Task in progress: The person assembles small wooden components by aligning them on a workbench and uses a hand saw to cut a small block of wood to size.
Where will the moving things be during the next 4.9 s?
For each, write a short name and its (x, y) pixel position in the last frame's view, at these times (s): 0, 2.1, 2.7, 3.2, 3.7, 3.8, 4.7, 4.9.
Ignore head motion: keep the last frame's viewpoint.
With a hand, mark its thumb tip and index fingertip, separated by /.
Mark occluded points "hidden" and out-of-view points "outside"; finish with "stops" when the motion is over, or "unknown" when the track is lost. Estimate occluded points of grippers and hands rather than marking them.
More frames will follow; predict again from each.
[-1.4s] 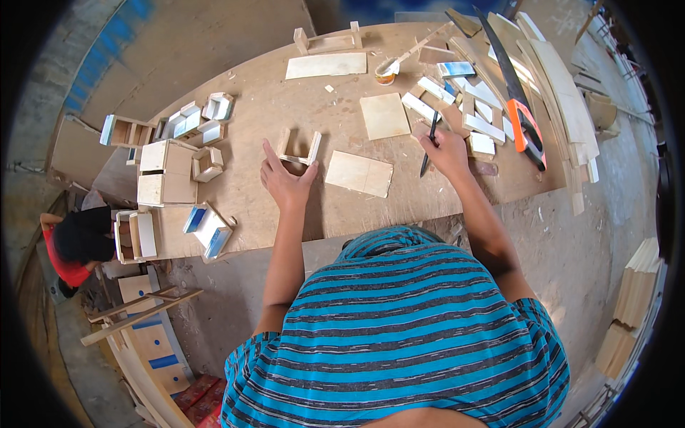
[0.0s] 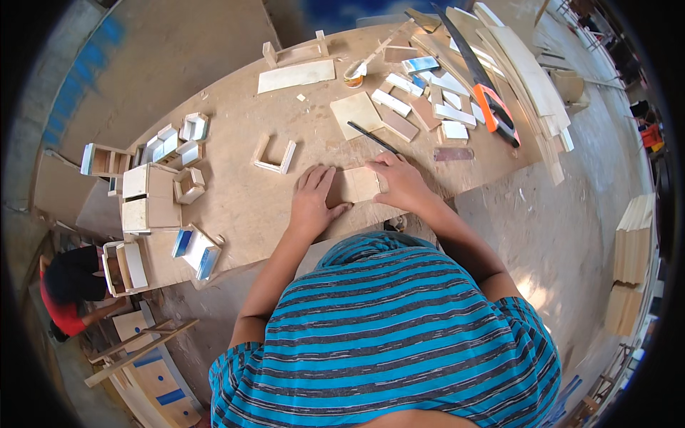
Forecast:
hand saw with orange handle: (482, 86) (521, 209) (443, 279) (435, 276) (473, 268) (481, 266) (491, 258) (463, 266)
rectangular plywood piece: (355, 185) (388, 188) (390, 189) (396, 188) (411, 189) (400, 194) stops
black pen: (372, 138) (372, 138) (372, 138) (372, 138) (372, 138) (374, 134) (405, 103) (402, 101)
left hand: (346, 207)/(335, 170) (348, 216)/(332, 192) (386, 198)/(374, 171) (377, 197)/(371, 166) (375, 174)/(367, 150) (369, 162)/(369, 143) (388, 149)/(391, 127) (389, 197)/(379, 168)
right hand: (378, 201)/(370, 166) (526, 260)/(526, 262) (438, 320)/(448, 314) (425, 320)/(437, 314) (464, 308)/(470, 304) (470, 309)/(476, 307) (475, 311)/(480, 311) (457, 319)/(468, 313)

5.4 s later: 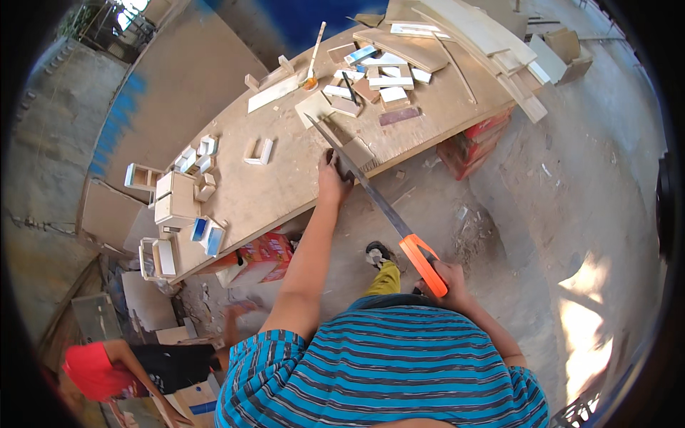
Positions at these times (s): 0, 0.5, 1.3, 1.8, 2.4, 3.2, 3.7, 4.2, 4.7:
right hand: (416, 285)/(429, 278) (408, 291)/(421, 284) (404, 293)/(413, 285) (403, 291)/(411, 284) (406, 289)/(412, 282) (409, 289)/(414, 282) (408, 289)/(415, 282) (408, 292)/(416, 283) (409, 293)/(424, 279)

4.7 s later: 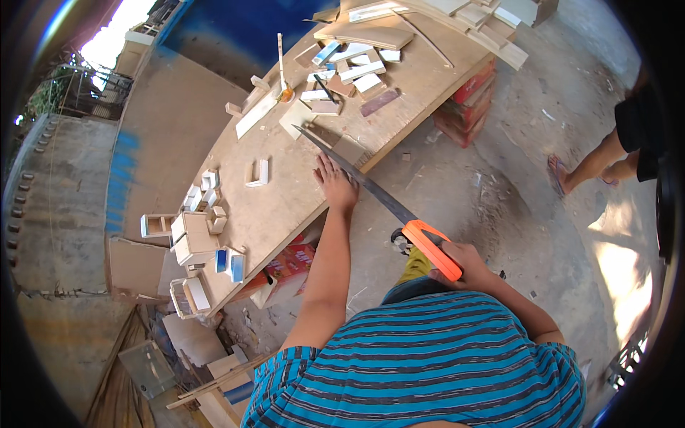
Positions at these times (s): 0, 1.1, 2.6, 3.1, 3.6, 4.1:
hand saw with orange handle: (393, 207) (388, 198) (392, 215) (381, 201) (392, 206) (380, 195)
right hand: (429, 278)/(442, 260) (421, 288)/(436, 276) (422, 280)/(428, 268) (415, 262)/(421, 251) (423, 260)/(428, 250) (412, 250)/(418, 244)

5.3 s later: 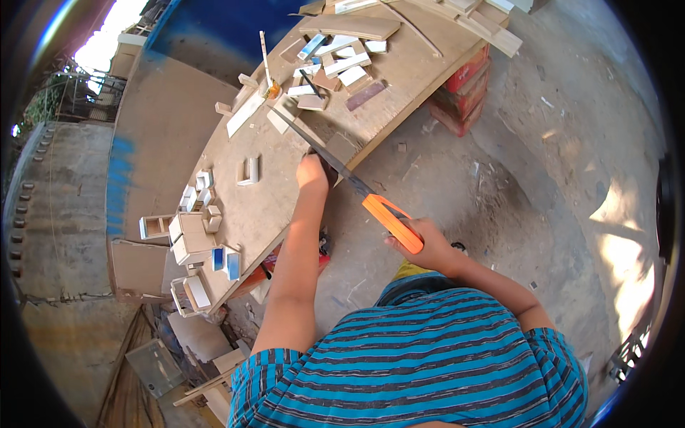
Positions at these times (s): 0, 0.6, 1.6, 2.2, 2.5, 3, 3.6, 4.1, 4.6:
hand saw with orange handle: (359, 186) (375, 204) (383, 207) (362, 196) (352, 186) (343, 178) (343, 181) (352, 189) (343, 189)
left hand: (330, 164)/(322, 159) (326, 166)/(320, 165) (330, 168)/(327, 170) (324, 168)/(321, 162) (328, 168)/(325, 163) (316, 157)/(324, 146) (333, 175)/(326, 169) (332, 172)/(323, 170) (324, 167)/(319, 164)
right hand: (387, 246)/(393, 239) (400, 261)/(404, 249) (416, 261)/(421, 255) (398, 257)/(403, 248) (388, 246)/(392, 240) (367, 235)/(374, 228) (369, 237)/(374, 227) (377, 243)/(381, 234) (373, 244)/(380, 238)

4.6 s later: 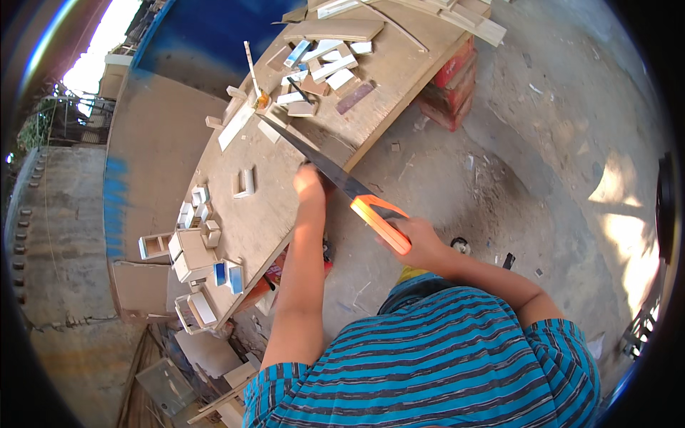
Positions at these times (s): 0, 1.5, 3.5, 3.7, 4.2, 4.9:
hand saw with orange handle: (347, 185) (395, 211) (375, 194) (386, 208) (352, 186) (390, 203)
right hand: (379, 239)/(385, 232) (430, 266)/(432, 256) (413, 254)/(416, 247) (423, 267)/(426, 260) (395, 243)/(398, 233) (424, 257)/(427, 248)

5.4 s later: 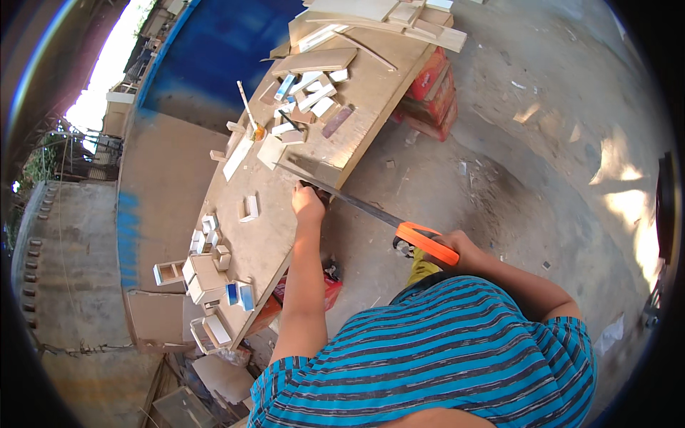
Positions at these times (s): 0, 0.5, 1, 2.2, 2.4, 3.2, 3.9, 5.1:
hand saw with orange handle: (381, 215) (360, 207) (369, 218) (392, 222) (367, 212) (412, 227) (363, 206) (394, 218)
right hand: (421, 258)/(422, 252) (397, 253)/(402, 246) (413, 264)/(414, 256) (438, 272)/(440, 264) (419, 262)/(422, 254) (459, 274)/(459, 267) (411, 250)/(412, 241) (438, 259)/(440, 252)

